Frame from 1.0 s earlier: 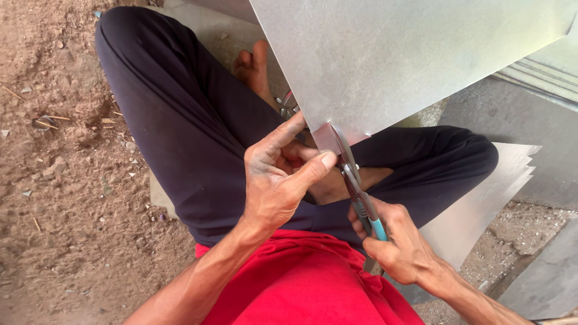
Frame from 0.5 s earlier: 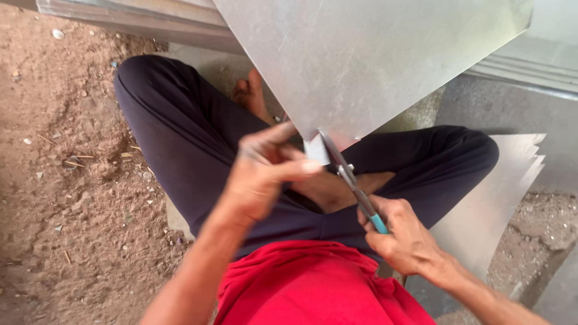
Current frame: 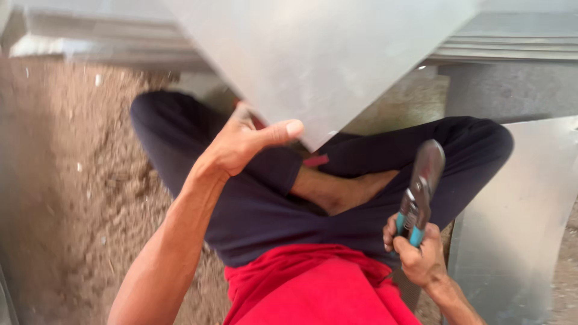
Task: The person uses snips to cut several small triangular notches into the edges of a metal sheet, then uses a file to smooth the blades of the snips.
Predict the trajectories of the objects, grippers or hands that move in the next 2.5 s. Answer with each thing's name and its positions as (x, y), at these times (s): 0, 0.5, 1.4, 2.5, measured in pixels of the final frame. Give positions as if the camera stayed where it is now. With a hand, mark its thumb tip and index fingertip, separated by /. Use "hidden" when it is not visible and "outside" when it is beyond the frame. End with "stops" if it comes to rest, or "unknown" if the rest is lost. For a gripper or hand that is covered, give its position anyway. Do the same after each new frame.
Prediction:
large metal sheet: (321, 54) (401, 45) (365, 27) outside
tin snips with teal handles: (419, 197) (441, 196) (481, 191) (381, 177)
left hand: (304, 135)/(304, 115) (479, 140)/(472, 134) (437, 135)/(423, 125) (85, 16)/(105, 26)
right hand: (395, 237)/(388, 230) (416, 233)/(410, 189) (468, 232)/(468, 226) (371, 224)/(361, 217)

